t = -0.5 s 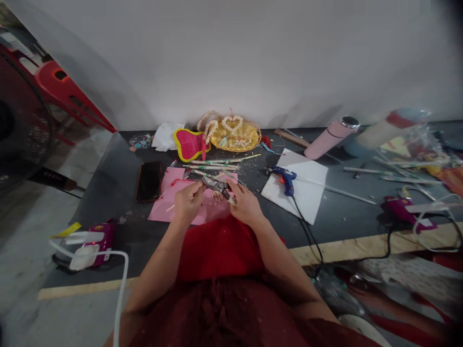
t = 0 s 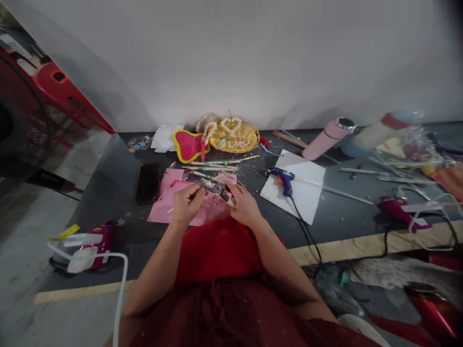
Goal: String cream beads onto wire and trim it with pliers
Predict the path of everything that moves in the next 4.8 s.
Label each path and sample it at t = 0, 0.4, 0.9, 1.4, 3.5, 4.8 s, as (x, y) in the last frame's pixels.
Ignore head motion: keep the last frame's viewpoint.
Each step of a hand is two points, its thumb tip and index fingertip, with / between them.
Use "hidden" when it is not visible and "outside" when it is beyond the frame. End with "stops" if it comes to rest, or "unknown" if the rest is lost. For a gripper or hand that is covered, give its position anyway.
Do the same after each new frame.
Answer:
red drink can: (433, 308) (433, 308) (433, 308) (433, 308) (364, 208) (265, 162)
metal cutting pliers: (218, 189) (219, 190) (219, 189) (219, 190) (228, 186) (228, 186)
thin cream stick: (171, 209) (172, 210) (172, 208) (170, 210) (188, 196) (188, 196)
left hand: (205, 189)/(207, 194) (203, 189)/(206, 195) (203, 187)/(205, 187) (202, 187)/(204, 193) (204, 187)/(198, 170) (263, 175)/(258, 154)
right hand: (229, 203)/(225, 181) (229, 204)/(223, 184) (229, 203)/(223, 184) (229, 203)/(223, 183) (343, 199)/(408, 196) (258, 165)/(263, 158)

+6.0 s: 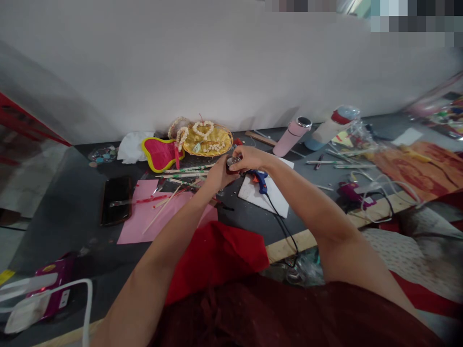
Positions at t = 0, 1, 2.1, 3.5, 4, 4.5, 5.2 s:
red drink can: (232, 166) (231, 165) (232, 167) hidden (298, 234) (286, 179) (270, 140)

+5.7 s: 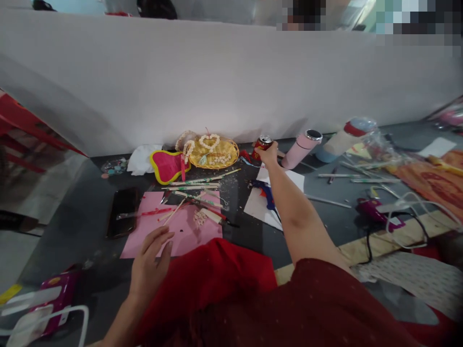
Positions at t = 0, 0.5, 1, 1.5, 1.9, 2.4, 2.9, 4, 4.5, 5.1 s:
thin cream stick: (173, 214) (173, 214) (174, 210) (175, 206) (176, 203) (160, 220) (163, 219) (163, 220) stops
left hand: (169, 243)/(174, 235) (171, 229)/(173, 216) (183, 206)/(181, 204) (179, 202)/(182, 200) (175, 206)/(180, 202) (173, 206)/(179, 204) (175, 207)/(179, 209) (180, 208)/(182, 208) (179, 210)/(183, 212) (179, 209)/(183, 212)
right hand: (256, 150)/(269, 142) (245, 170)/(246, 155) (203, 219)/(205, 203) (212, 219)/(204, 208) (211, 218)/(204, 199) (209, 219)/(202, 202) (211, 217)/(201, 199) stops

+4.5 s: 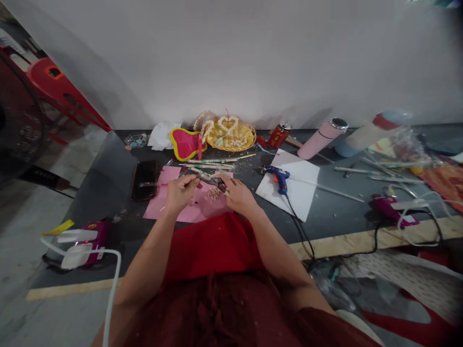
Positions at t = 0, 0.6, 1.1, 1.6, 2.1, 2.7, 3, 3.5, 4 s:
metal cutting pliers: (218, 182) (219, 182) (227, 175) (220, 181) stops
left hand: (198, 180)/(201, 184) (198, 179)/(202, 183) (196, 175)/(197, 173) (195, 174)/(196, 173) (200, 178)/(203, 179) (203, 182)/(204, 184) (204, 182)/(206, 184) (205, 182)/(207, 182) (204, 182)/(205, 188)
right hand: (227, 192)/(219, 175) (227, 193)/(218, 174) (229, 184)/(230, 174) (223, 190)/(220, 184) (224, 192)/(219, 182) (214, 194)/(218, 173) (218, 193)/(218, 175) stops

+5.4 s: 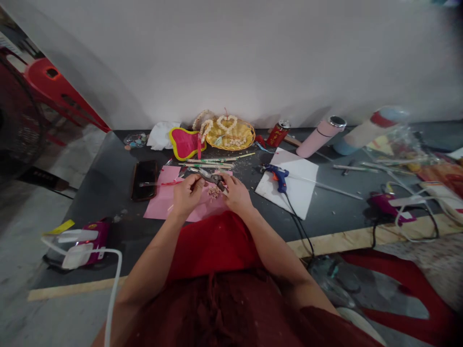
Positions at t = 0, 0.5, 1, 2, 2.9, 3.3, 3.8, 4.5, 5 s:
left hand: (203, 181)/(206, 182) (202, 181)/(204, 184) (202, 181)/(204, 182) (202, 180)/(205, 183) (201, 181)/(203, 182) (200, 180)/(203, 183) (199, 177)/(199, 174) (200, 177)/(199, 175) (204, 181)/(206, 179)
right hand: (222, 191)/(219, 175) (221, 190)/(220, 172) (223, 193)/(218, 177) (222, 194)/(218, 178) (223, 191)/(218, 177) (222, 191)/(219, 173) (223, 184)/(229, 169) (225, 186)/(224, 181) (218, 191)/(218, 180)

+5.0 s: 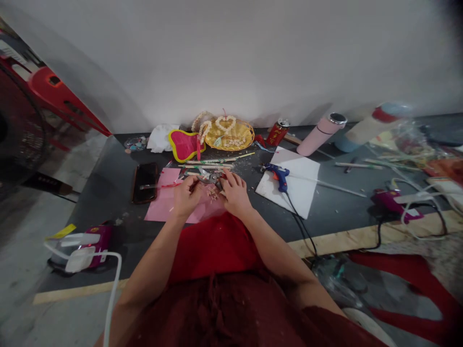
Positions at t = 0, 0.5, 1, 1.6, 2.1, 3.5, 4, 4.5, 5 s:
left hand: (203, 182)/(205, 181) (203, 184)/(206, 182) (205, 186)/(208, 187) (206, 187)/(208, 190) (207, 187)/(208, 191) (207, 187)/(209, 188) (207, 188)/(210, 190) (206, 186)/(209, 190) (206, 186)/(209, 185)

